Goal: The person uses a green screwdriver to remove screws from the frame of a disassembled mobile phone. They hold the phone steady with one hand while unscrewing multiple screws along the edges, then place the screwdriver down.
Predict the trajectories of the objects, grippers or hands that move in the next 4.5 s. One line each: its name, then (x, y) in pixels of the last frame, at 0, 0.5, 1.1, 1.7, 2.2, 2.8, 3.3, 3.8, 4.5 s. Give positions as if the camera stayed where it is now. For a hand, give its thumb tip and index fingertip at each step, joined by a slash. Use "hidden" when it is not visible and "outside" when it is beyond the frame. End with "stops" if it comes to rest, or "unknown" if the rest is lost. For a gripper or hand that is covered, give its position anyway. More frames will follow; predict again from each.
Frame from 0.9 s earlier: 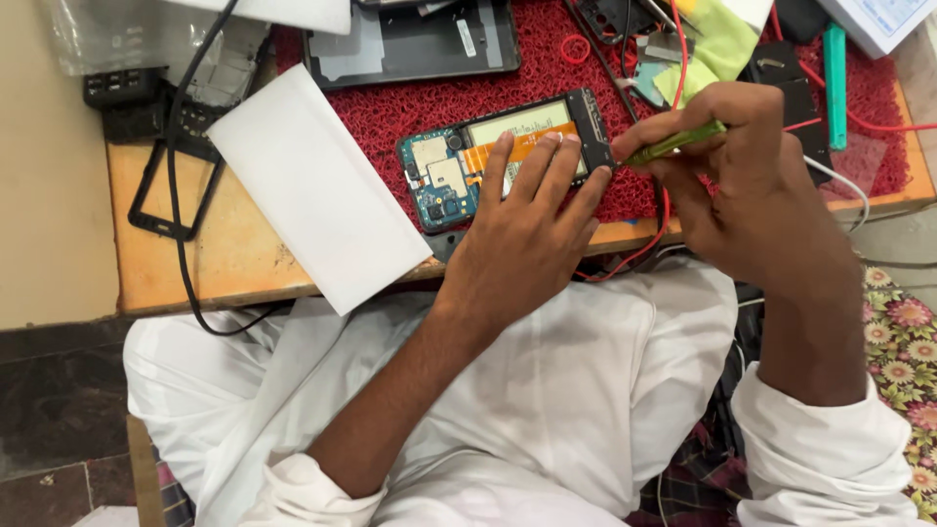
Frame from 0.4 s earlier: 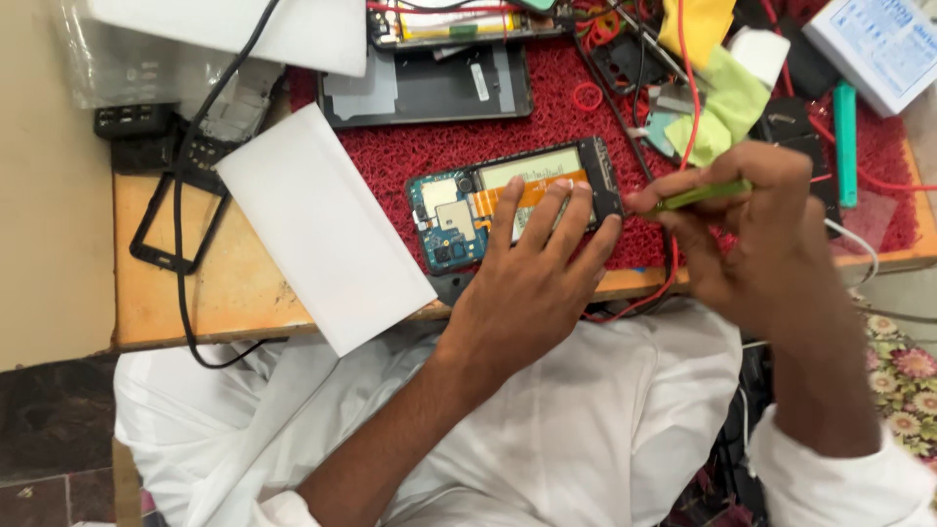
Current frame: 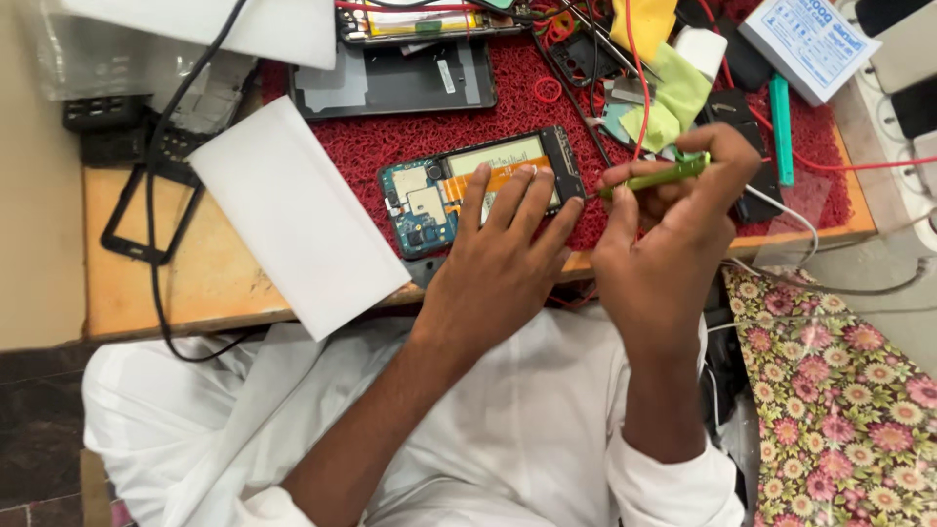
green screwdriver: (659, 177) (756, 282) (811, 314) (878, 352) (731, 195) (796, 43) (686, 182) outside (623, 47)
left hand: (564, 251)/(571, 195) (593, 399)/(494, 224) (315, 526)/outside (304, 380)/(63, 323) (385, 110)/(393, 44) (299, 88)/(232, 191) (475, 166)/(392, 271) outside/(528, 28) (443, 56)/(443, 59)
right hand: (625, 187)/(682, 150) (851, 249)/(895, 274) outside/(902, 411) outside/(936, 234) (658, 142)/(591, 77) (768, 79)/(755, 98) (698, 201)/(673, 214) outside outside

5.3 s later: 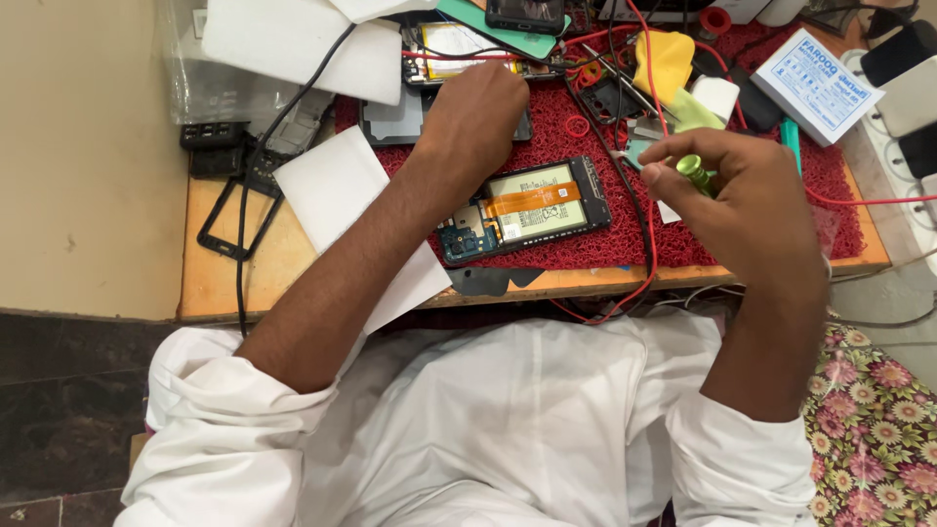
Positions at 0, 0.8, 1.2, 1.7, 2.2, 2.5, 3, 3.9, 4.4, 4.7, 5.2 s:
green screwdriver: (695, 174) (777, 270) (710, 258) (821, 259) (829, 202) (761, 208) (789, 129) (762, 120) stops
white rectangular paper sleeve: (356, 222) (356, 222) (357, 218) (354, 226) (343, 236) (338, 234) (326, 222) (308, 212) stops
left hand: (498, 110)/(508, 106) (458, 220)/(390, 80) (473, 304)/(431, 181) (424, 307)/(400, 245) (386, 318)/(390, 299) (386, 317)/(386, 299) (382, 307)/(378, 292) (358, 293)/(348, 283) (368, 296)/(363, 289) (380, 299)/(374, 295) (430, 253)/(419, 229)
right hand: (648, 172)/(648, 158) (759, 284)/(789, 218) (619, 254)/(629, 203) (893, 208)/(872, 221) (794, 154)/(772, 174) (722, 191)/(726, 191) (792, 128)/(799, 117) outside unknown

